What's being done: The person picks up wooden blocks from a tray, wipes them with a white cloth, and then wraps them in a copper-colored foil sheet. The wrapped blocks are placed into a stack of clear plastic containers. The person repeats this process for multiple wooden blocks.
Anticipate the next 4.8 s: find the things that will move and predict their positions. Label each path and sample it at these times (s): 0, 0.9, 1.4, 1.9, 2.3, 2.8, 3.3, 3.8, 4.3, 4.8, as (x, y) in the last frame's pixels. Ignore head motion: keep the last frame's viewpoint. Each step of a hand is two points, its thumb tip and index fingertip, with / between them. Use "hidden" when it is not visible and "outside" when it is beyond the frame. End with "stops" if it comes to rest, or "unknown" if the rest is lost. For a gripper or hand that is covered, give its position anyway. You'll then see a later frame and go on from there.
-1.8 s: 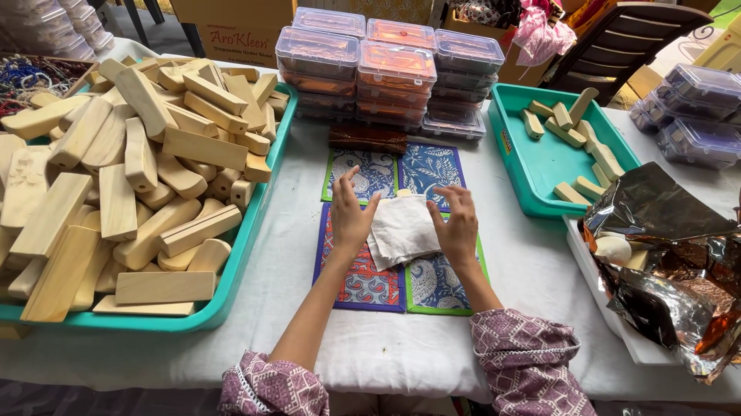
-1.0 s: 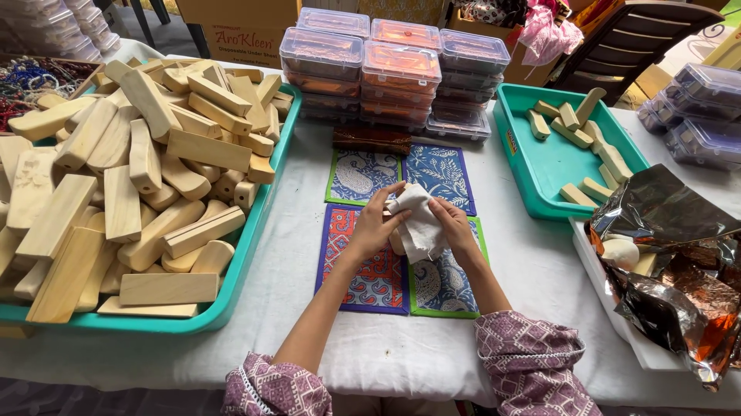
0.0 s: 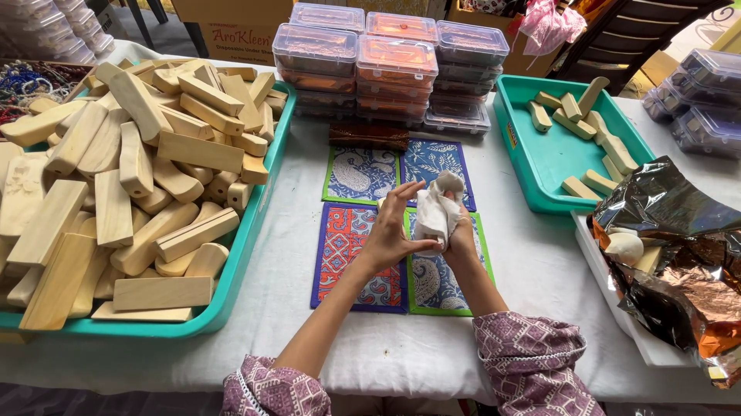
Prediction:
white cloth: (438, 211) (450, 210) (466, 195) (428, 211) (480, 198) (442, 200) (411, 213) (471, 192) (421, 210) (418, 211)
curved wooden block: hidden (419, 208) (456, 233) (408, 192) (460, 228) (427, 212) (393, 196) (457, 217) (420, 185) (412, 200)
left hand: (438, 247)/(421, 181) (424, 213)/(421, 194) (450, 249)/(444, 238) (428, 227)/(396, 174) (445, 236)/(449, 223) (441, 245)/(425, 185) (412, 216)/(394, 167) (445, 236)/(445, 207) (429, 229)/(401, 174) (418, 256)/(390, 191)
right hand: (452, 195)/(439, 190) (468, 191)/(448, 210) (479, 191)/(461, 194) (437, 197)/(425, 200) (500, 188)/(485, 193) (442, 197)/(452, 187) (417, 206)/(409, 204) (485, 186)/(469, 188) (431, 199)/(419, 198) (431, 215)/(424, 199)

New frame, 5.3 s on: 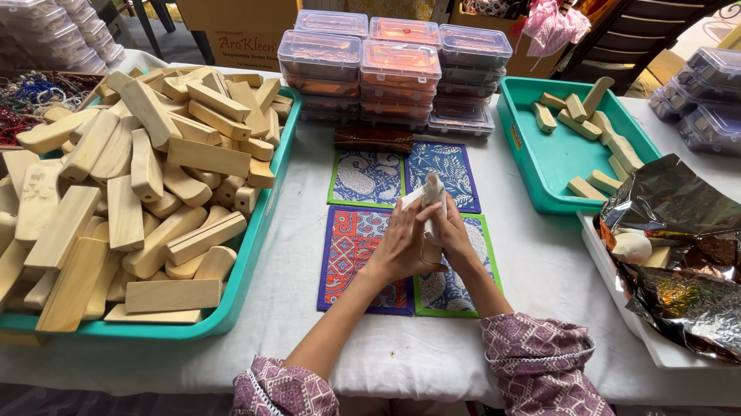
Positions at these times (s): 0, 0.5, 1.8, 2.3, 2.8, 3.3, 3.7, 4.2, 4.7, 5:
white cloth: (430, 194) (414, 209) (434, 213) (469, 185) (410, 220) (474, 188) (560, 152) (547, 173) stops
curved wooden block: hidden hidden hidden (414, 218) (414, 218) (414, 218) (414, 218) (414, 218) (420, 211) (431, 193)
curved wooden block: (430, 237) (404, 186) (414, 210) (450, 219) (388, 192) (381, 196) (391, 204) (388, 206) (382, 202) (375, 190)
left hand: (446, 270)/(434, 202) (426, 235)/(398, 178) (425, 231)/(413, 189) (446, 242)/(440, 220) (403, 218)/(389, 173) (406, 218)/(410, 203) (407, 225)/(404, 199) (386, 213)/(384, 199) (378, 198)/(374, 191) (377, 192)/(364, 186)
right hand: (434, 204)/(433, 186) (418, 209)/(412, 196) (439, 204)/(431, 205) (477, 189)/(470, 182) (418, 212)/(410, 203) (477, 188)/(491, 174) (540, 159)/(588, 142) (447, 183)/(463, 166) (418, 220)/(433, 191) (428, 204)/(444, 183)

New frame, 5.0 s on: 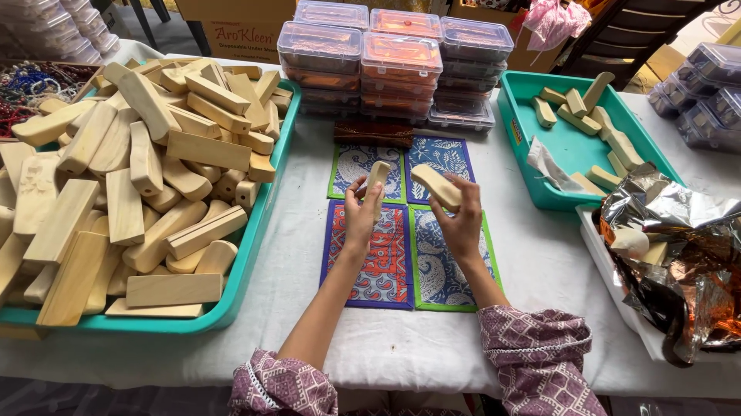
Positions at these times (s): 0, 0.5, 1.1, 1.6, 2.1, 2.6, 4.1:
curved wooden block: (437, 186) (426, 192) (416, 200) (415, 201) (416, 210) stops
curved wooden block: (376, 183) (382, 193) (403, 205) (403, 206) (405, 220) stops
left hand: (378, 185)/(365, 179) (381, 186)/(372, 177) (409, 202)/(399, 187) (411, 207)/(398, 186) (399, 222)/(402, 195) (390, 226)/(394, 197) (392, 224)/(395, 198)
right hand: (430, 197)/(447, 176) (425, 202)/(437, 181) (414, 210)/(417, 186) (413, 220)/(415, 188) (416, 230)/(409, 197) (425, 237)/(419, 203) (427, 232)/(423, 201)

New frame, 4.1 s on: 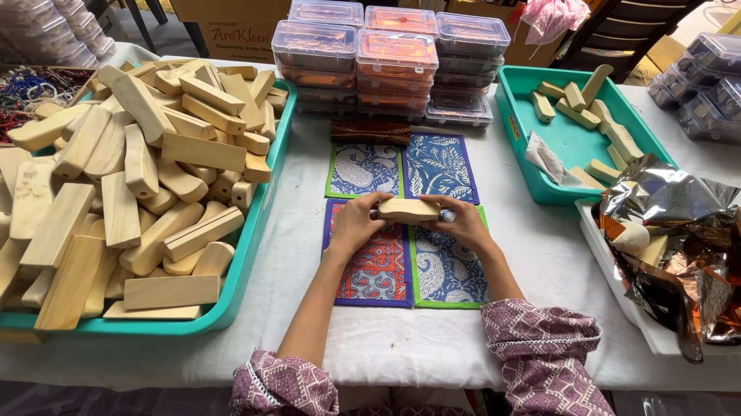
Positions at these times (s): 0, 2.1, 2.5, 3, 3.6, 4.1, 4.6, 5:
copper and silver foil sheet: hidden (669, 297) (669, 297) (669, 297) (679, 296) (691, 287) (678, 195) (430, 185)
left hand: (389, 221)/(391, 195) (399, 207)/(389, 193) (395, 207)/(385, 194) (394, 208)/(385, 195) (396, 208)/(387, 197) (397, 206)/(388, 196) (397, 202)/(388, 190) (396, 189)/(399, 179)
right hand: (424, 229)/(420, 198) (731, 240)/outside (730, 253)/outside (711, 252)/(722, 254) (701, 285)/(707, 276) (725, 262)/(724, 260) outside (420, 201)/(422, 199)

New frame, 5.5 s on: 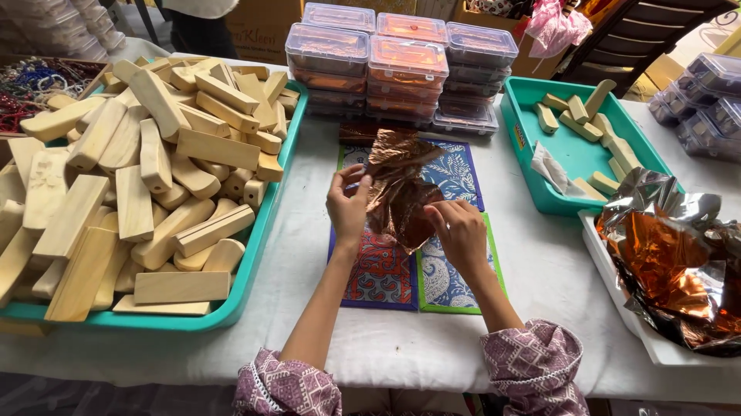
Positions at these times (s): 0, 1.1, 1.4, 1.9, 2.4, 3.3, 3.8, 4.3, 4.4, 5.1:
curved wooden block: hidden (455, 197) (477, 186) (461, 184) (463, 184) (431, 220) (423, 223) (423, 223) (422, 223) (416, 217)
curved wooden block: hidden (445, 206) (465, 191) (449, 191) (452, 192) (429, 233) (426, 232) (426, 232) (425, 232) (419, 227)
copper and silver foil sheet: (401, 188) (384, 192) (383, 210) (405, 200) (408, 204) (412, 197) stops
left hand: (368, 178)/(362, 168) (419, 228)/(415, 203) (412, 219)/(401, 235) (399, 234)/(418, 233) (419, 242)/(397, 238) (415, 240)/(411, 213) (413, 242)/(402, 220) (410, 246)/(401, 219) (410, 245)/(401, 219) (401, 238)/(396, 212)
right hand: (425, 210)/(428, 208) (446, 217)/(458, 195) (461, 201)/(484, 189) (457, 205)/(472, 182) (455, 205)/(470, 182) (437, 230)/(434, 212) (430, 247)/(431, 210) (430, 247)/(430, 213) (431, 246)/(430, 213) (427, 241)/(432, 207)

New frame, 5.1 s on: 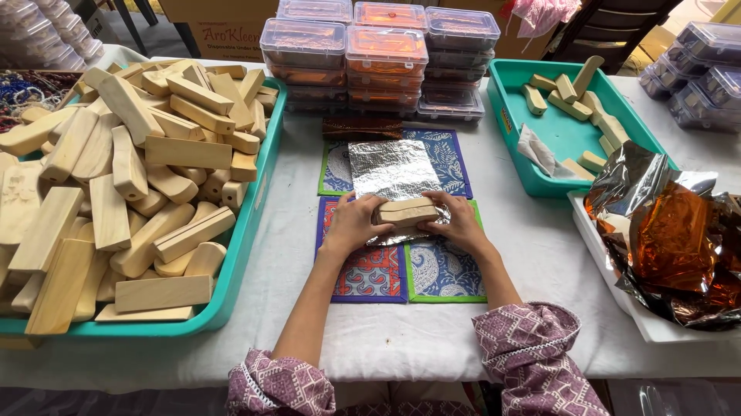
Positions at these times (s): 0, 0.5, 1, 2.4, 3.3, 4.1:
copper and silver foil sheet: (393, 185) (393, 185) (393, 185) (400, 197) (399, 195) (403, 200)
left hand: (393, 228)/(387, 202) (414, 246)/(405, 216) (407, 222)/(398, 218) (395, 210)/(386, 204) (413, 212)/(404, 207) (412, 233)/(402, 219)
right hand: (419, 230)/(423, 195) (420, 227)/(420, 192) (417, 233)/(418, 193) (425, 208)/(425, 209) (428, 206)/(426, 214) (443, 198)/(450, 182)

